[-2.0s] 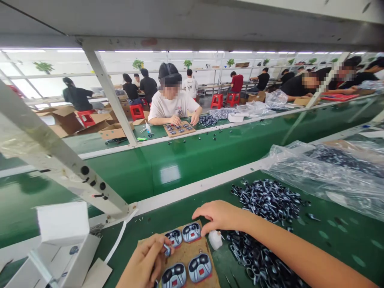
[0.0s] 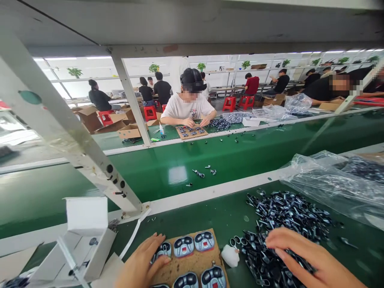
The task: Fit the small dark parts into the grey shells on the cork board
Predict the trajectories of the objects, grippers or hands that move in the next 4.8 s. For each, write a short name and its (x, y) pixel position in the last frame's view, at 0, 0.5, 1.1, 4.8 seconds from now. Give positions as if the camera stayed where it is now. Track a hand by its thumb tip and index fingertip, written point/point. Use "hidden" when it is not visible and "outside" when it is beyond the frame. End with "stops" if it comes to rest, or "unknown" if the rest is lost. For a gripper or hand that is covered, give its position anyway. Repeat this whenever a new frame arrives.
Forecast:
left hand: (165, 257)/(163, 239) (162, 226)/(167, 224) (203, 203)/(203, 195) unknown

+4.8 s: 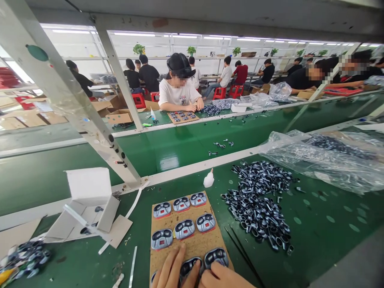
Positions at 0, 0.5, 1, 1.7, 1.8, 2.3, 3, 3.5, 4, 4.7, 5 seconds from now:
small dark ring-shaped part: hidden hidden hidden (228, 208) (227, 209) (193, 220) hidden hidden hidden hidden hidden
small dark ring-shaped part: hidden hidden hidden (277, 237) (275, 237) (221, 249) (214, 257) (215, 255) hidden hidden hidden
small dark ring-shaped part: hidden hidden hidden hidden hidden hidden hidden hidden hidden (251, 222) (229, 230)

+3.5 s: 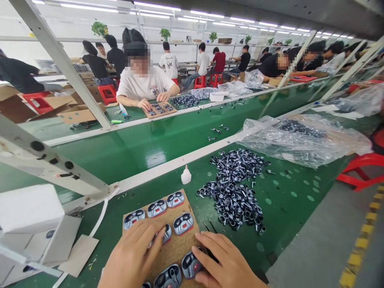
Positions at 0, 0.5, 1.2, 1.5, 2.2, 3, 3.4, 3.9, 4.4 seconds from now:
small dark ring-shaped part: hidden hidden hidden (160, 207) (165, 228) hidden hidden hidden hidden
small dark ring-shaped part: hidden hidden (225, 218) (204, 230) (183, 221) hidden hidden hidden hidden
small dark ring-shaped part: hidden hidden hidden hidden hidden hidden hidden (141, 204) (138, 213)
small dark ring-shaped part: hidden hidden (210, 214) (210, 214) (210, 214) (210, 214) (220, 219) (215, 215) (160, 205)
left hand: (157, 241)/(166, 232) (197, 195)/(198, 193) (190, 201)/(195, 199) (164, 210)/(168, 199) (161, 238)/(168, 233) (201, 227)/(205, 220) (203, 211)/(207, 214) (146, 207)/(143, 203) (140, 216)/(138, 220)
right hand: (200, 269)/(196, 252) (230, 219)/(224, 213) (225, 222)/(219, 214) (211, 228)/(199, 225) (189, 222)/(186, 223) (246, 225)/(236, 221) (235, 221)/(226, 217) (219, 217)/(218, 226) (164, 207)/(161, 211)

